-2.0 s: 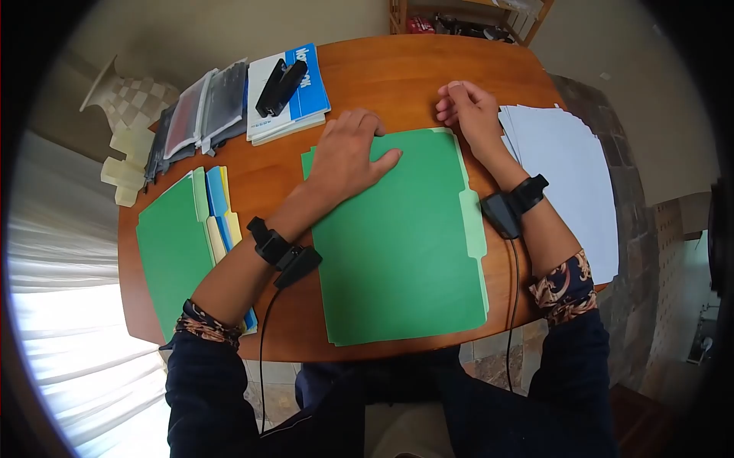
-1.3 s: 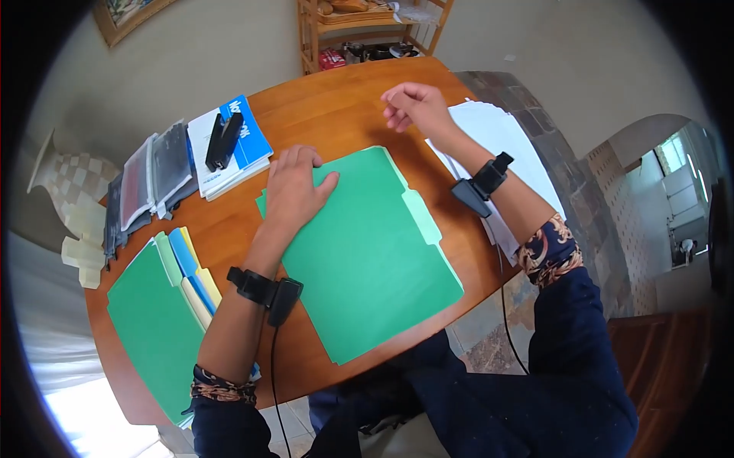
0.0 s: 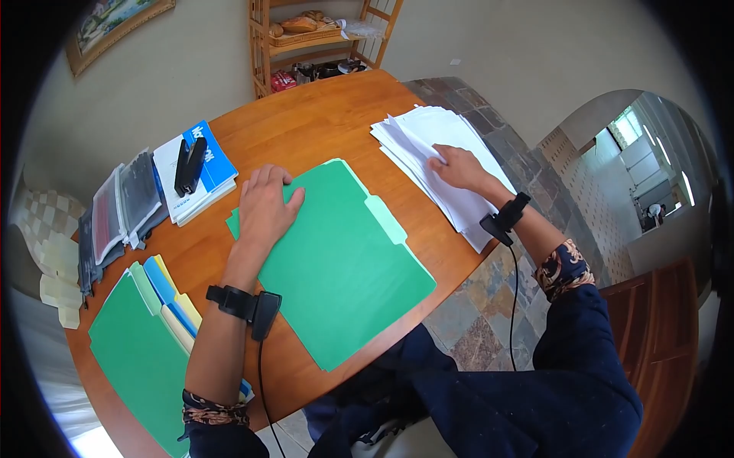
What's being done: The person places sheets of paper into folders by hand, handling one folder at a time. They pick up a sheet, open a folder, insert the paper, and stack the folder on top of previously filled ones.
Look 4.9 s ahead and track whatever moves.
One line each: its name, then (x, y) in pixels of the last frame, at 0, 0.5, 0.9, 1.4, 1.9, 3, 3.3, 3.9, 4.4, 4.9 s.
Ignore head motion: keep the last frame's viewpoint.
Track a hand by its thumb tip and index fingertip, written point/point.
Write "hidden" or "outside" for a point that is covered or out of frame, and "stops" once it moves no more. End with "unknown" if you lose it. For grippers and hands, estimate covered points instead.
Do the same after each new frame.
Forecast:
green folder with middle tab: (335, 262) (335, 262) (335, 258) (327, 260) (289, 276) (256, 291) (335, 248) (326, 251) (329, 238) (303, 280)
white paper sheet: (453, 166) (451, 146) (438, 157) (388, 207) (349, 239) (299, 267) hidden hidden hidden hidden
left hand: (298, 191)/(285, 183) (295, 190)/(283, 180) (286, 179)/(280, 172) (202, 159)/(212, 151) (194, 163)/(218, 163) (204, 159)/(227, 163) (251, 160)/(251, 162) (240, 179)/(236, 176) (247, 167)/(242, 166) (275, 163)/(269, 146)
right hand: (428, 165)/(435, 150) (461, 127)/(459, 134) (446, 141)/(441, 149) (385, 172)/(376, 175) (337, 250)/(321, 214) (295, 254)/(282, 224) (380, 127)/(363, 131) (343, 176)/(347, 158) (351, 172)/(351, 159) (370, 142)/(362, 141)

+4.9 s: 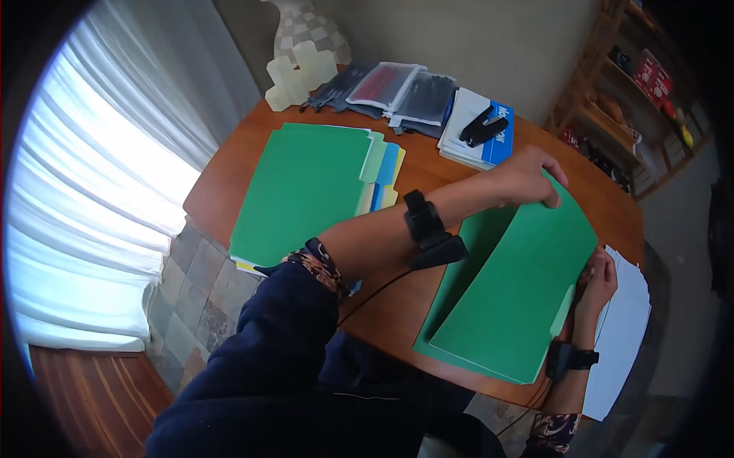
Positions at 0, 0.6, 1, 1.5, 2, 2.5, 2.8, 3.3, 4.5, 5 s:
green folder with middle tab: (516, 292) (300, 204) (377, 222) stops
green folder with top tab: (464, 263) (464, 263) (464, 263) (464, 263) (464, 263) (529, 296) (530, 302) (523, 303) (499, 314) (502, 312)
white paper sheet: (622, 332) (622, 332) (622, 332) (622, 332) (622, 332) (623, 339) (617, 342) (618, 338) (550, 344) (551, 343)
left hand: (553, 204)/(557, 188) (295, 112)/(305, 103) (461, 192)/(466, 180) (534, 254)/(536, 220) (534, 251)/(543, 217) (539, 202)/(547, 198) (529, 162)/(539, 161) (512, 173)/(522, 180) (557, 214)/(549, 220) (554, 219)/(550, 222)
right hand: (598, 256)/(594, 249) (594, 254)/(589, 247) (592, 257)/(586, 252) (589, 258)/(584, 254) (619, 290)/(635, 282) (600, 319)/(612, 322) (611, 323)/(614, 325) (631, 309)/(628, 314) (524, 323)/(544, 284) (526, 325)/(546, 285)

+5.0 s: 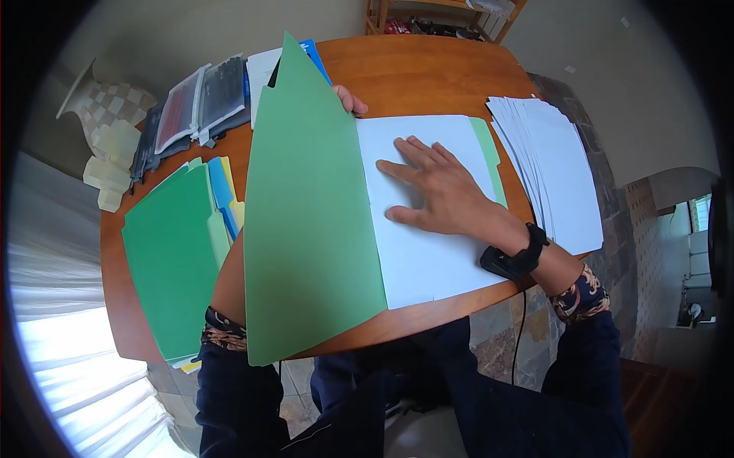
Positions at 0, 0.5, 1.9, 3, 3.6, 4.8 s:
green folder with middle tab: (172, 258) (172, 258) (172, 258) (172, 258) (172, 258) (227, 254)
green folder with top tab: (350, 218) (352, 214) (429, 203) (414, 156) (173, 268) (177, 279)
white paper sheet: (429, 208) (444, 207) (510, 267) hidden hidden hidden
stack of colored folders: (224, 206) (224, 206) (224, 206) (224, 206) (224, 206) (146, 315)
left hand: (343, 106)/(349, 112) (348, 115)/(353, 112) (356, 108)/(367, 105) (353, 59)/(349, 47) (117, 251)/(119, 238) (121, 288)/(127, 274)
right hand: (397, 211)/(390, 164) (391, 226)/(379, 177) (459, 142)/(449, 122) (487, 131)/(477, 121) (255, 237)/(254, 224) (246, 240)/(245, 219)

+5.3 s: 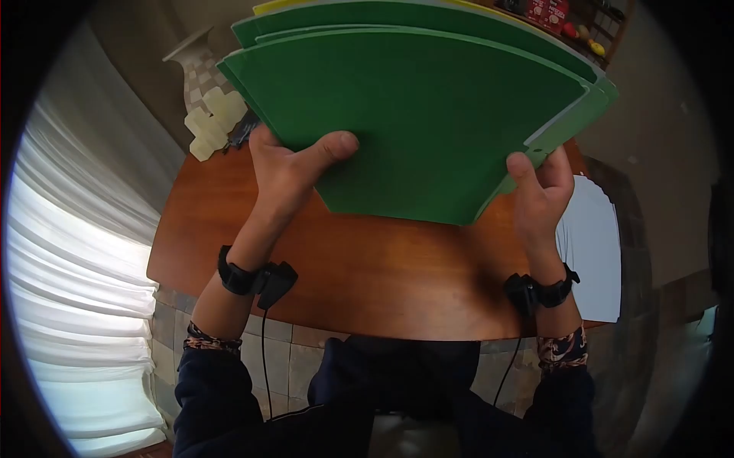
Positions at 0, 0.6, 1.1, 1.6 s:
green folder with middle tab: (420, 199) (528, 184) hidden hidden
green folder with top tab: (413, 126) (447, 145) (466, 172) (460, 182)
stack of colored folders: (413, 120) (445, 142) (462, 159) (453, 171)
left hand: (350, 138)/(335, 116) (405, 180)/(393, 163) (407, 171)/(397, 146) (408, 188)/(407, 170)
right hand: (514, 151)/(519, 127) (492, 193)/(498, 176) (514, 211)/(527, 184) (513, 217)/(512, 207)

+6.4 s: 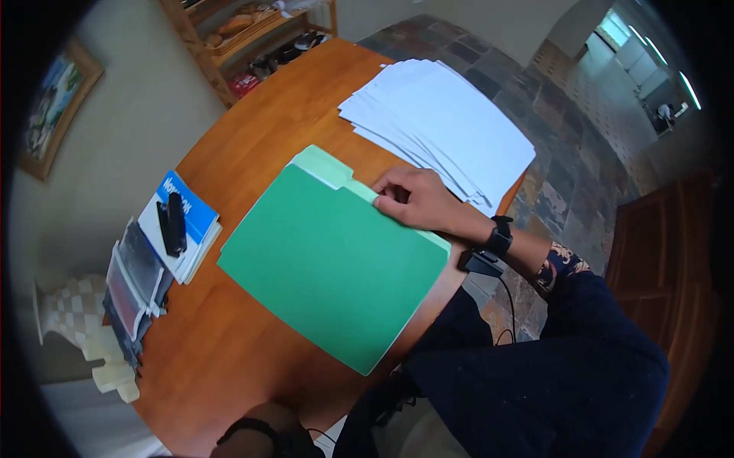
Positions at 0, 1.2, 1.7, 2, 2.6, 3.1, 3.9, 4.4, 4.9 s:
green folder with top tab: (330, 261) (330, 261) (312, 280) (279, 319) (267, 334) (274, 334) (277, 331) (282, 334) (321, 303)
white paper sheet: hidden hidden (343, 230) (343, 230) (318, 294) (329, 278) (337, 269) (339, 266) (374, 188)

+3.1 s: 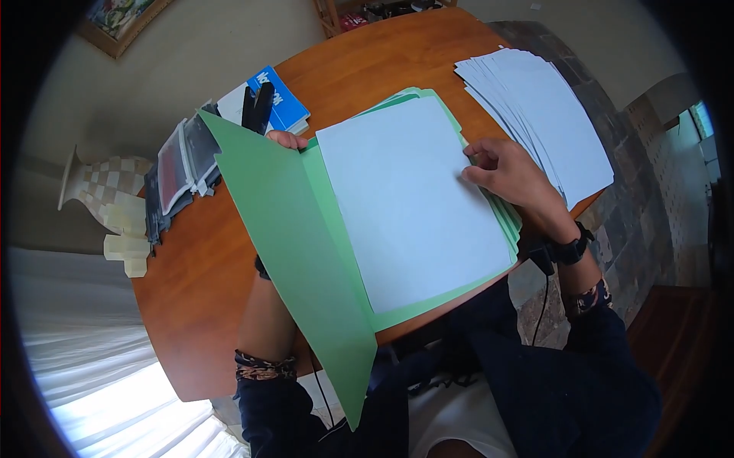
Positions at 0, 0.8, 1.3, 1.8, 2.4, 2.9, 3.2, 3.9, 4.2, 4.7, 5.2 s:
green folder with top tab: (327, 246) (330, 246) (332, 252) (387, 233) (408, 211) (410, 211) (406, 216) (273, 291) (264, 286) (253, 258) (253, 258)
white paper sheet: (413, 206) (419, 202) (421, 201) (484, 139) (550, 121) stops
left hand: (281, 145)/(288, 153) (284, 170)/(292, 150) (293, 164)/(291, 152) (288, 157)/(291, 148) (292, 153)/(293, 143) (285, 136)/(297, 147) (285, 145)/(292, 144) (198, 248)/(207, 241) (189, 245)/(193, 237) (322, 160)/(338, 139) (336, 150)/(347, 127)
right hand: (468, 174)/(475, 159) (470, 166)/(480, 163) (465, 151)/(478, 153) (534, 97)/(536, 97) (570, 82)/(567, 84) (571, 76)/(568, 76) (517, 74)/(511, 74) (433, 114)/(419, 108) (437, 100)/(426, 98) (446, 121)/(442, 131) (447, 121)/(438, 129)

